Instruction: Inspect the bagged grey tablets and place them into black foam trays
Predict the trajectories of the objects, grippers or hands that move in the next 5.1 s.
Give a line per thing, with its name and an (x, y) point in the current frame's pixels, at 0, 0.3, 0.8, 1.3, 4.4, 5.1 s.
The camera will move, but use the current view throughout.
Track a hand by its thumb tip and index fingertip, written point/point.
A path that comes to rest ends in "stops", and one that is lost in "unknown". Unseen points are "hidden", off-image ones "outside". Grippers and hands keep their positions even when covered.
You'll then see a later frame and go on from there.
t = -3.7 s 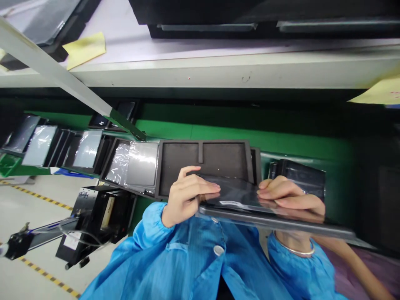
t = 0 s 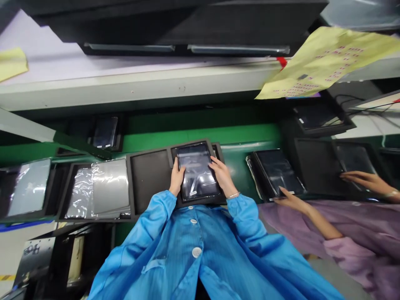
bagged grey tablet: (196, 172) (194, 169) (203, 168) (282, 170) (307, 176) (307, 176)
black foam tray: (172, 178) (174, 174) (177, 175) (254, 172) hidden hidden
bagged grey tablet: hidden hidden hidden (170, 171) (184, 187) (185, 192)
bagged grey tablet: hidden hidden hidden (202, 165) hidden (218, 197)
left hand: (186, 163)/(181, 155) (158, 165)/(151, 154) (139, 178)/(132, 174) (225, 173)/(216, 160) (173, 192)/(166, 168) (175, 190)/(174, 169)
right hand: (208, 160)/(207, 156) (214, 160)/(211, 151) (223, 171)/(226, 166) (305, 175)/(310, 176) unknown

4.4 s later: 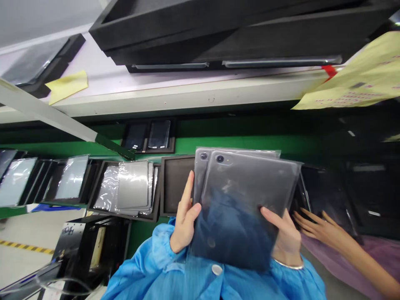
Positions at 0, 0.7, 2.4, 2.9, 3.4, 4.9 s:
bagged grey tablet: (209, 196) (209, 201) (243, 222) (238, 224) (241, 221) hidden
bagged grey tablet: hidden (245, 212) (247, 239) (242, 245) (244, 239) hidden

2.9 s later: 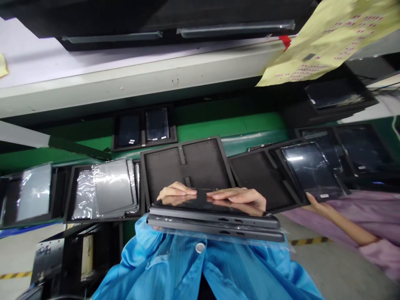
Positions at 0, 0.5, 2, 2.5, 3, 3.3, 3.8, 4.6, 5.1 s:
bagged grey tablet: (212, 208) (213, 206) hidden hidden (169, 217) (175, 207) (221, 205) (241, 184) (225, 210)
bagged grey tablet: (216, 227) (215, 223) hidden hidden (170, 231) (178, 222) (225, 224) (247, 194) (227, 247)
right hand: (218, 218)/(229, 201) (232, 218)/(233, 200) unknown

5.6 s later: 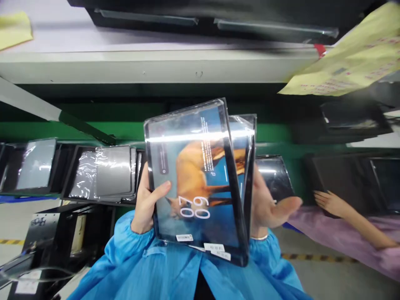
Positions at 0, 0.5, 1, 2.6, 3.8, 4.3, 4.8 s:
bagged grey tablet: (193, 179) (196, 180) (198, 176) (168, 166) (269, 172) stops
bagged grey tablet: (241, 187) (242, 194) (251, 189) (200, 165) (295, 181) stops
black foam tray: hidden hidden hidden (183, 166) (278, 176) (279, 181) (279, 181)
black foam tray: (158, 125) (158, 125) (158, 125) (158, 125) (158, 125) (259, 110) (202, 152)
bagged grey tablet: (144, 123) (144, 123) (144, 123) (144, 123) (144, 123) (235, 109) (176, 151)
bagged grey tablet: (169, 123) (169, 123) (169, 123) (169, 123) (169, 123) (276, 109) (222, 148)
left hand: (171, 180)/(162, 159) (168, 186)/(157, 157) (170, 188)/(156, 158) (148, 172)/(146, 174) (234, 161)/(235, 156) unknown
right hand: (251, 204)/(241, 154) (251, 208)/(247, 167) (256, 205)/(252, 165) (221, 166)/(224, 163) (293, 146)/(297, 145) (265, 121)/(268, 120) (242, 167)/(240, 173)

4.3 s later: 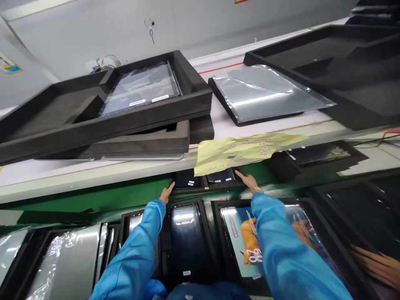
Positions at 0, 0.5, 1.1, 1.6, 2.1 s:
black foam tray: (205, 179) (170, 227) (156, 247) stops
bagged grey tablet: (187, 178) (147, 226) (138, 243) (111, 253) (115, 284)
bagged grey tablet: (221, 176) (193, 217) (182, 235) (215, 237) (193, 280)
right hand: (236, 170)/(240, 168) (215, 240)/(221, 245) (162, 233)/(173, 211) (208, 234)/(214, 230) (176, 299)/(192, 267)

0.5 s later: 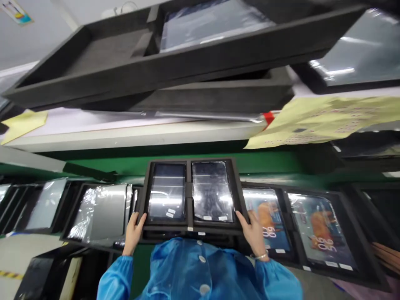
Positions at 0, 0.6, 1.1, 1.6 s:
black foam tray: (189, 197) (178, 211) stops
bagged grey tablet: (167, 193) (160, 205) (137, 209) (155, 231)
bagged grey tablet: (212, 192) (201, 204) (236, 211) (223, 240)
left hand: (145, 212)/(143, 214) (179, 197)/(168, 184) (126, 207)/(118, 194) (132, 246)/(136, 225)
right hand: (237, 213)/(239, 218) (181, 201)/(193, 184) (232, 207)/(237, 205) (212, 252)/(223, 230)

